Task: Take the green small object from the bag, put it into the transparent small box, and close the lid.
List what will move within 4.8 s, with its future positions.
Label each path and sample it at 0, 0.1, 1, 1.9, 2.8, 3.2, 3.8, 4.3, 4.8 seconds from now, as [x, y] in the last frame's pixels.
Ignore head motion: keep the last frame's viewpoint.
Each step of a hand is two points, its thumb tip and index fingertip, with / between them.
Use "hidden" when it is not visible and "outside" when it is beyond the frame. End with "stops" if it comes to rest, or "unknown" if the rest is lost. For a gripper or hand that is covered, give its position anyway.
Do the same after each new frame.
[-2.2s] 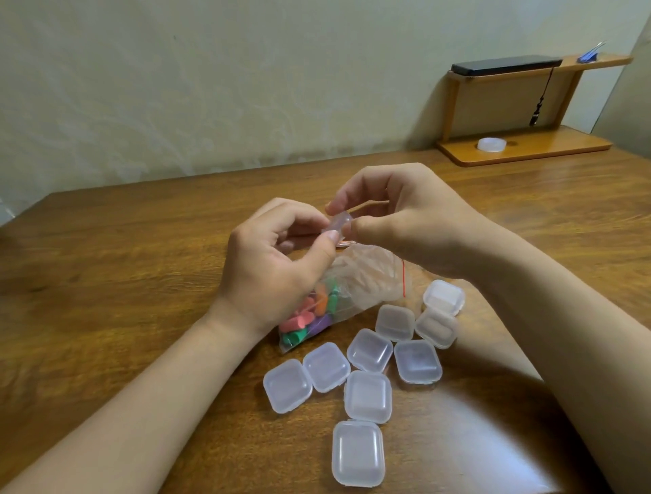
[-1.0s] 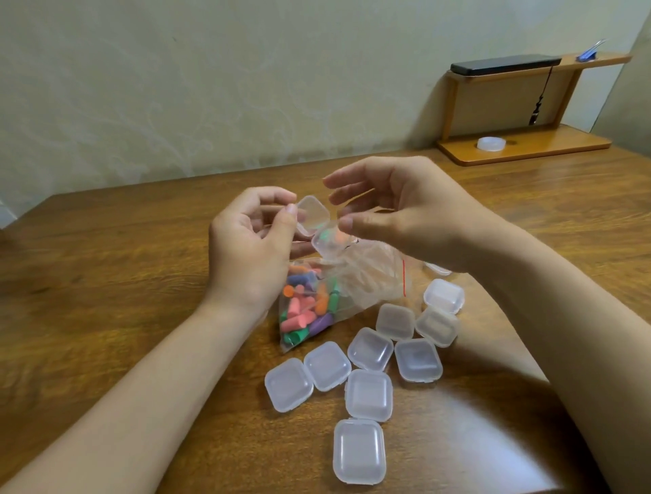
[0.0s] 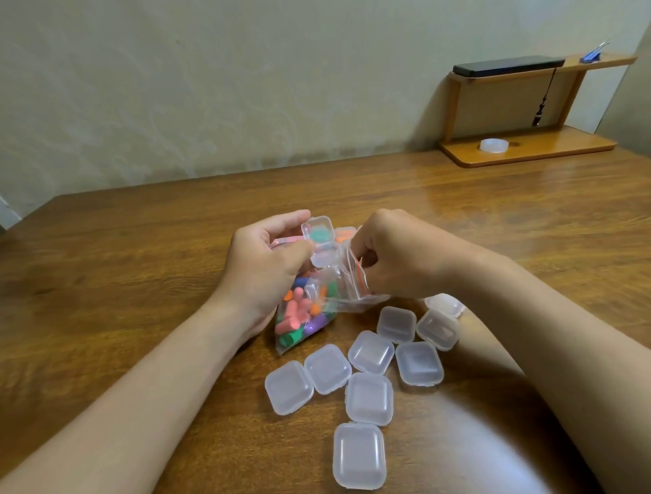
clear zip bag of colorful earplugs: [325, 295] [325, 295] [320, 296] [335, 279] [334, 288] [334, 288] [331, 296] [326, 301] [319, 296]
green foam earplug: hidden hidden hidden [388, 208] [336, 245] [330, 247] [326, 253] [327, 254] [324, 248]
left hand: [309, 250]/[311, 211] [308, 250]/[310, 212] [308, 247]/[307, 205] [308, 246]/[306, 204] [324, 241]/[323, 200] [324, 251]/[319, 201] [324, 259]/[317, 213] [323, 261]/[320, 226] [316, 254]/[312, 225]
right hand: [366, 272]/[382, 282] [365, 271]/[376, 284] [360, 268]/[357, 271] [397, 196]/[389, 206] [343, 233]/[329, 231] [400, 213]/[381, 209] [360, 271]/[352, 284] [349, 288]/[348, 289] [333, 274]/[371, 291]

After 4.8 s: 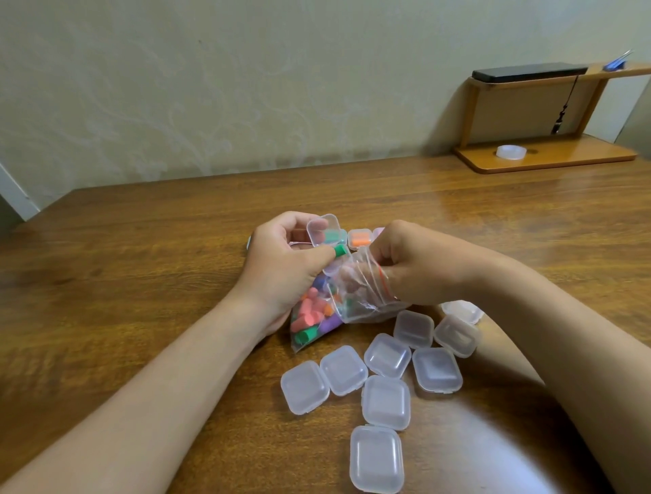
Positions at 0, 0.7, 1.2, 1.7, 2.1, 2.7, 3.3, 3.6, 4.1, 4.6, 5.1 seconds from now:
small transparent hinged box: [330, 245] [330, 246] [329, 245] [329, 247] [330, 242] [337, 235] [334, 234] [340, 227] [345, 226] [344, 232] [300, 210]
clear zip bag of colorful earplugs: [339, 296] [335, 301] [345, 286] stops
green foam earplug: [341, 250] [342, 250] [340, 250] [338, 250] [340, 245] [341, 242] [339, 239] [342, 233] [344, 224] [344, 230] [302, 208]
green foam earplug: hidden hidden [368, 282] [400, 217] [357, 226] [340, 255] [341, 248] [343, 237] [346, 228] [345, 235] [304, 212]
left hand: [333, 255]/[329, 226] [334, 252]/[330, 225] [330, 253]/[328, 227] [331, 253]/[328, 227] [336, 247]/[329, 221] [339, 236]/[335, 216] [331, 237]/[331, 218] [327, 222]/[343, 214] [335, 234]/[342, 213] [336, 239]/[342, 220] [302, 217]/[298, 202]
right hand: [350, 275]/[387, 293] [353, 296]/[361, 296] [383, 274]/[378, 270] [408, 211]/[405, 212] [369, 221]/[367, 220] [352, 249]/[348, 247] [345, 264]/[335, 182] [347, 246]/[337, 180] [352, 230]/[342, 211] [351, 232]/[344, 218] [351, 232]/[344, 207]

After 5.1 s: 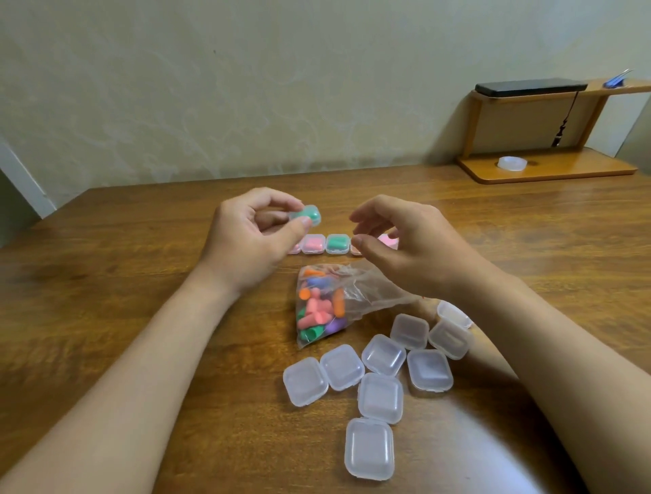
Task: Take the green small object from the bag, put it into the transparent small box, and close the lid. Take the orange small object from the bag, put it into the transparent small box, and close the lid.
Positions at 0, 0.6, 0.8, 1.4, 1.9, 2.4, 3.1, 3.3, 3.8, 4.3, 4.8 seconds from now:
small transparent hinged box: [305, 216] [264, 263] [263, 265] [265, 264] [259, 266] stops
small transparent hinged box: [456, 278] [456, 278] [456, 278] [456, 278] [456, 278] [460, 272] [423, 217] [400, 213] [386, 223] [375, 223] [378, 230]
green foam earplug: [307, 214] [265, 260] [265, 262] [266, 261] [261, 264] stops
green foam earplug: [309, 218] [266, 265] [266, 267] [266, 266] [259, 269] stops
left hand: [307, 223]/[303, 209] [261, 267]/[262, 256] [261, 270]/[263, 257] [254, 258]/[256, 245] [453, 251]/[456, 246] [472, 277]/[469, 254] [436, 236]/[429, 190] [401, 223]/[397, 185] [382, 230]/[394, 203] [375, 232]/[377, 197] [376, 239]/[377, 223]
right hand: [352, 238]/[347, 215] [358, 242]/[344, 224] [359, 241]/[345, 223] [379, 217]/[359, 209] [470, 227]/[454, 221] [498, 238]/[476, 233] [442, 220]/[427, 209] [418, 219]/[406, 207] [386, 226]/[382, 212] [393, 219]/[382, 185] [387, 233]/[378, 215]

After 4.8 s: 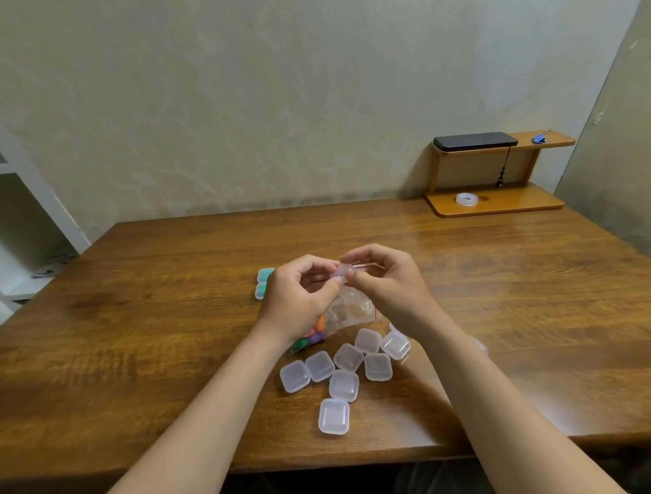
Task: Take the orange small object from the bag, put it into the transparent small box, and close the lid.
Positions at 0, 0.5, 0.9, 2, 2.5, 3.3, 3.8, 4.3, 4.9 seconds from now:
small transparent hinged box: [342, 272] [345, 272] [349, 275] [341, 274] [334, 283] [299, 296] [299, 300] stops
clear zip bag of colorful earplugs: [333, 316] [333, 316] [333, 316] [333, 316] [333, 316] [319, 318] stops
left hand: [340, 278]/[341, 269] [339, 269]/[343, 265] [339, 281]/[344, 269] [337, 286]/[337, 269] [309, 262]/[316, 254] [287, 296]/[286, 272] stops
right hand: [348, 274]/[342, 262] [350, 281]/[340, 261] [348, 284]/[339, 267] [347, 288]/[339, 257] [347, 302]/[331, 272] [357, 300]/[353, 317] [337, 306]/[340, 324] [338, 311]/[331, 316] [337, 311]/[333, 309]

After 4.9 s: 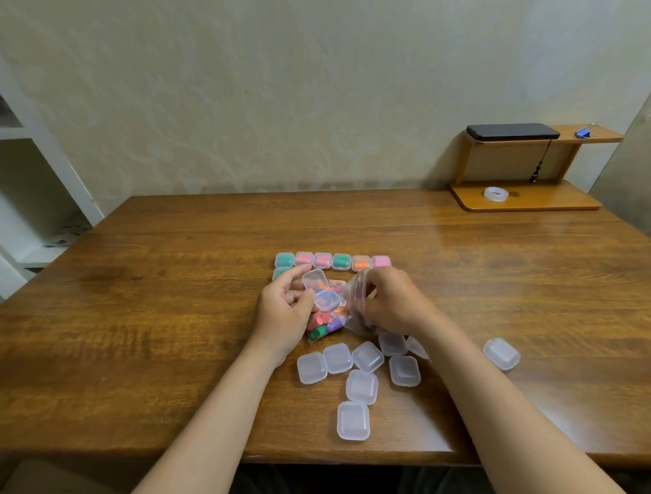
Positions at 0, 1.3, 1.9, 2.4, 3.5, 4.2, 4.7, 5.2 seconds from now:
small transparent hinged box: [321, 290] [321, 288] [320, 290] [316, 290] [317, 291] [316, 290] [315, 288] [309, 283]
orange foam earplug: hidden hidden hidden hidden hidden [378, 261] [324, 298] [321, 294]
left hand: [308, 289]/[307, 260] [310, 291]/[308, 263] [321, 292]/[309, 263] [314, 288]/[304, 264] [314, 289]/[306, 265] [314, 287]/[304, 263] [314, 288]/[304, 261] [306, 284]/[296, 258]
right hand: [358, 303]/[355, 301] [326, 288]/[328, 285] [372, 263]/[357, 265] [363, 297]/[369, 318] [361, 307]/[362, 304] [381, 264]/[375, 257] [331, 292]/[320, 289] [334, 294]/[326, 281]

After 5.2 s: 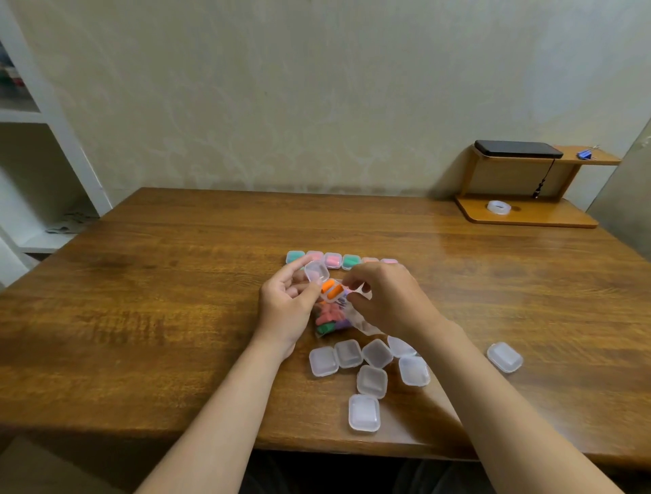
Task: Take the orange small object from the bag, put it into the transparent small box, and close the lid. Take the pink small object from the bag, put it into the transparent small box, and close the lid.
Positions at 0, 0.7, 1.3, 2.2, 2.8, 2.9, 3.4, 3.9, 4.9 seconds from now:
small transparent hinged box: [323, 280] [325, 280] [330, 282] [323, 268] [311, 271] [310, 274] [309, 274] [308, 273] [323, 277]
orange foam earplug: [329, 285] [330, 286] [329, 282] [322, 267] [310, 270] [310, 272] [308, 271] [307, 270] [324, 275]
orange foam earplug: [335, 291] [334, 290] [332, 285] [324, 270] [312, 273] [311, 276] [309, 275] [308, 274] [323, 279]
left hand: [320, 281]/[312, 254] [322, 281]/[317, 254] [335, 286]/[335, 272] [300, 278]/[301, 259] [282, 277]/[286, 262] [283, 277]/[287, 262] [285, 277]/[288, 263] [286, 279]/[291, 263] [399, 303]/[409, 301]
right hand: [347, 291]/[339, 279] [343, 290]/[338, 276] [340, 283]/[339, 266] [327, 265]/[329, 259] [316, 271]/[320, 264] [318, 273]/[320, 267] [317, 275]/[318, 276] [322, 278]/[313, 268] [438, 321]/[419, 312]

